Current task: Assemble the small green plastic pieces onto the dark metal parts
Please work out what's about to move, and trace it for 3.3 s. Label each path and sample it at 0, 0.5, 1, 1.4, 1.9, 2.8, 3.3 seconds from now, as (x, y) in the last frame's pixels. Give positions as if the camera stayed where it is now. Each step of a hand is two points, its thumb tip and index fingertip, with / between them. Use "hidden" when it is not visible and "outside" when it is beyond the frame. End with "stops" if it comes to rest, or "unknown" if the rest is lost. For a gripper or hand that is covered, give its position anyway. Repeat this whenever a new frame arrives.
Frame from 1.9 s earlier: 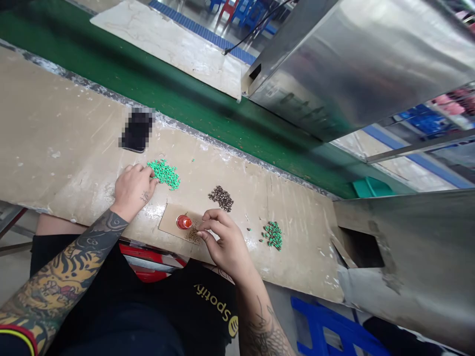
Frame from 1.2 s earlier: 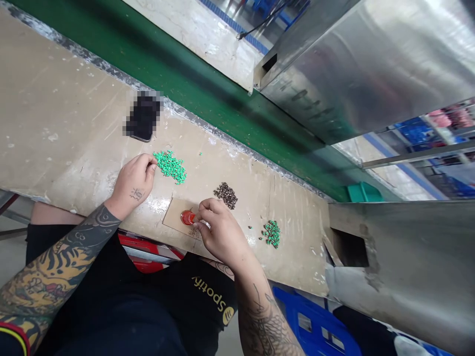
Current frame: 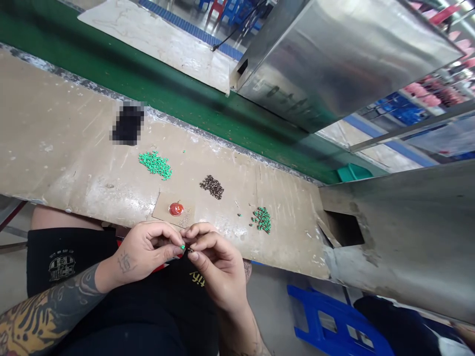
small dark metal part: (189, 249) (184, 257) (180, 264) (182, 265) (184, 266) hidden hidden
small green plastic piece: (183, 247) (182, 254) (179, 262) (180, 262) (181, 262) hidden hidden
left hand: (184, 248)/(182, 249) (183, 253)/(182, 256) (181, 259)/(179, 266) (183, 265)/(176, 276) (183, 262)/(179, 267) (112, 184)/(114, 183) (119, 186)/(118, 184)
right hand: (189, 251)/(193, 254) (185, 256)/(187, 259) (181, 262)/(182, 270) (179, 267)/(183, 279) (183, 270)/(184, 265) (230, 223)/(228, 218) (229, 224)/(223, 226)

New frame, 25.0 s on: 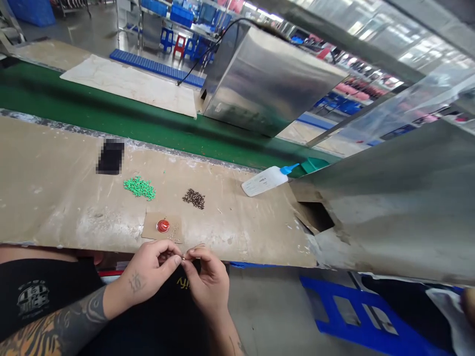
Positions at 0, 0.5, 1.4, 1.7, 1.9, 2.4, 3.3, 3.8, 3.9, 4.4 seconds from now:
small dark metal part: (183, 258) (169, 259) (165, 274) (166, 275) (166, 276) (182, 252) (166, 231) stops
small green plastic piece: hidden hidden hidden hidden hidden hidden hidden (132, 204) (131, 206) (133, 215)
left hand: (180, 256)/(180, 259) (171, 261)/(167, 270) (164, 271)/(162, 282) (163, 273)/(163, 283) (163, 275)/(165, 284) (132, 203)/(134, 204) (131, 201)/(131, 204) (127, 203)/(131, 203) (127, 206)/(131, 206) (130, 214)/(133, 214)
right hand: (184, 260)/(186, 258) (170, 267)/(165, 264) (168, 278)/(166, 275) (170, 276)/(166, 280) (171, 275)/(166, 281) (186, 251)/(182, 255) (173, 229)/(167, 233) (173, 226)/(168, 229) stops

